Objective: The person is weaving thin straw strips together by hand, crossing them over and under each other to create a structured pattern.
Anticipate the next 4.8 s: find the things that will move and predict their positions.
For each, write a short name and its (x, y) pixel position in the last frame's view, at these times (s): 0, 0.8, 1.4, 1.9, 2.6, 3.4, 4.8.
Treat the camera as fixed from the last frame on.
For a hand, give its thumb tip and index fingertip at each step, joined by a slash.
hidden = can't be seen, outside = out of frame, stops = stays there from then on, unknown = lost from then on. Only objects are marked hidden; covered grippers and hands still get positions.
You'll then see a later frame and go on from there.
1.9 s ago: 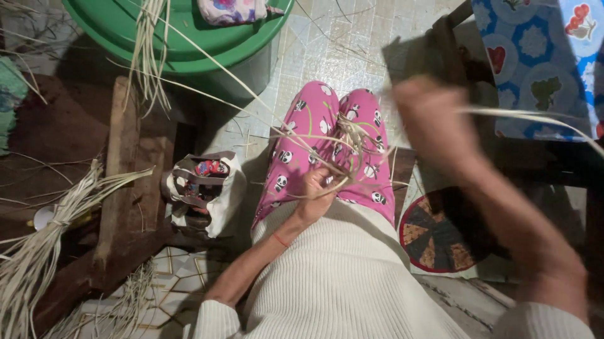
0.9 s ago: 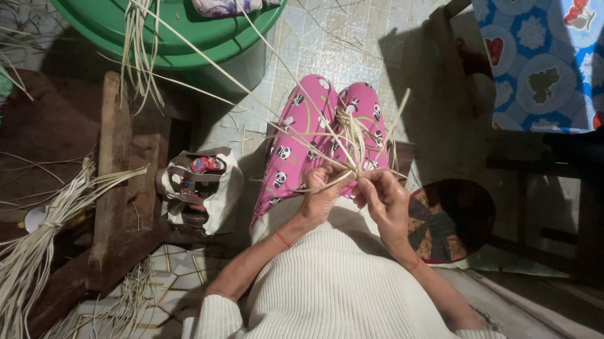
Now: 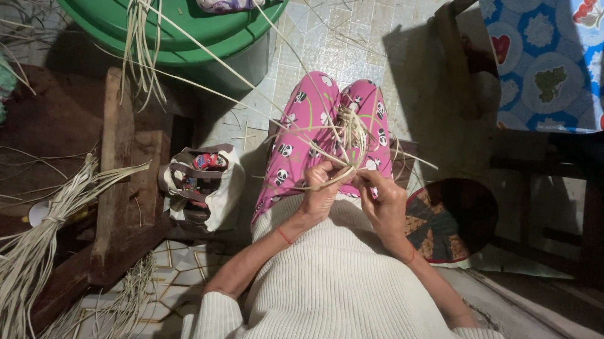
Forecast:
woven straw piece with long loose ends: (353, 170) (350, 166) (350, 165) (340, 155) (328, 145) (326, 140) (330, 144)
left hand: (360, 170)/(355, 170) (355, 170)/(354, 170) (351, 166)/(353, 170) (347, 153)/(348, 159) (327, 145)/(327, 149) (336, 139)/(332, 140) (334, 145)/(333, 146)
right hand: (358, 180)/(355, 175) (353, 162)/(355, 164) (354, 174)/(356, 177) (419, 172)/(419, 168) (217, 293)/(214, 285) (337, 144)/(336, 141) (365, 99)/(364, 103)

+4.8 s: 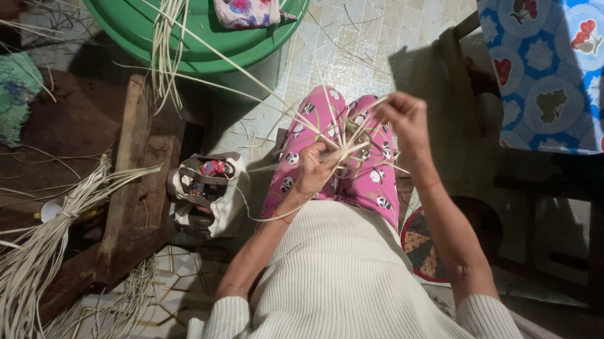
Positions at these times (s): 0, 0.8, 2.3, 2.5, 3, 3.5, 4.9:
right hand: (376, 109)/(375, 113) (361, 150)/(362, 141) (380, 169)/(384, 146) (380, 164)/(380, 151) (379, 166)/(381, 162) (383, 179)/(381, 175) (381, 178)/(382, 174)

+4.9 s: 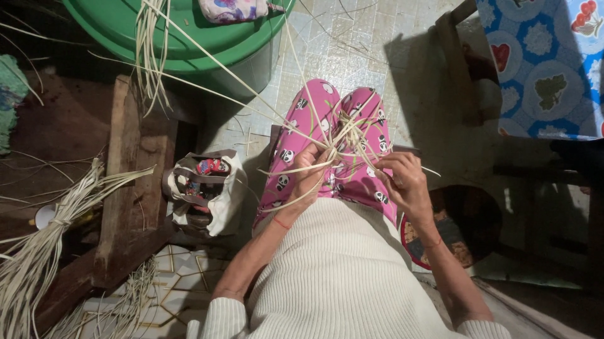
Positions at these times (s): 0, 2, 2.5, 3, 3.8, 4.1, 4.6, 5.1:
woven straw piece with long loose ends: (332, 151) (337, 154) (343, 158) (342, 165) (349, 167) stops
thin straw strip: hidden hidden (565, 206) (386, 149) hidden hidden hidden hidden
left hand: (335, 148)/(335, 152) (339, 154)/(338, 157) (343, 159)/(342, 161) (343, 167)/(341, 169) (348, 170)/(348, 171) stops

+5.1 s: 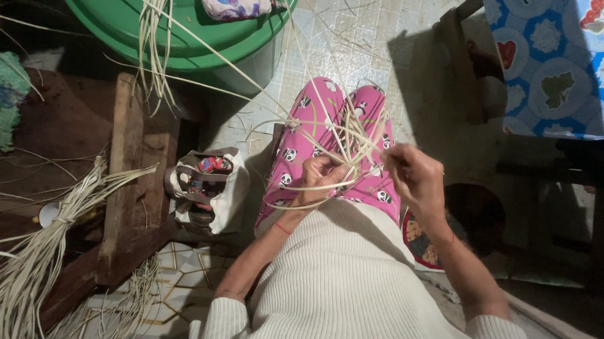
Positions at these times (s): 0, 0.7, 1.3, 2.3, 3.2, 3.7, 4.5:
right hand: (383, 163)/(380, 157) (364, 171)/(363, 167) (361, 172)/(362, 168) (363, 175)/(363, 175) (359, 168)/(358, 164) (360, 167)/(359, 166) (365, 172)/(360, 166)

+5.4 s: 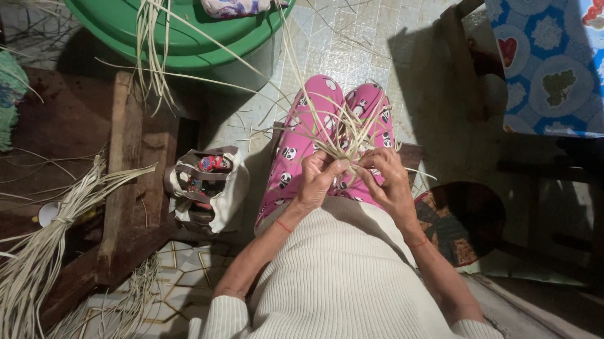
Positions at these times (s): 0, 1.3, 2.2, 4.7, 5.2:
woven straw piece with long loose ends: (346, 162) (326, 164) (324, 165) (331, 157) (325, 157)
left hand: (347, 162)/(344, 164) (322, 163)/(318, 160) (319, 162)/(316, 159) (329, 154)/(325, 157) (326, 153)/(322, 154)
right hand: (358, 172)/(359, 170) (367, 161)/(368, 159) (356, 144)/(356, 146) unknown

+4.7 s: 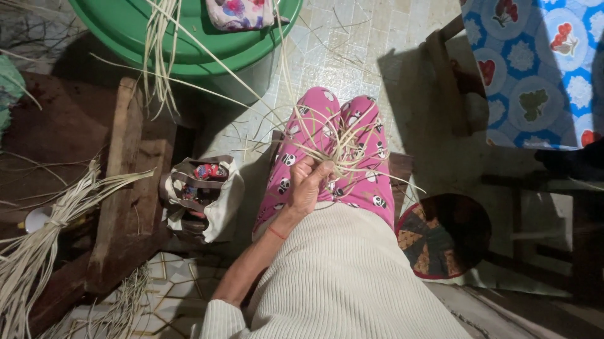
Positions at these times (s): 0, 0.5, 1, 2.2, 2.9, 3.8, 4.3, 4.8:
thin straw strip: hidden hidden (462, 100) (339, 200) hidden hidden hidden hidden

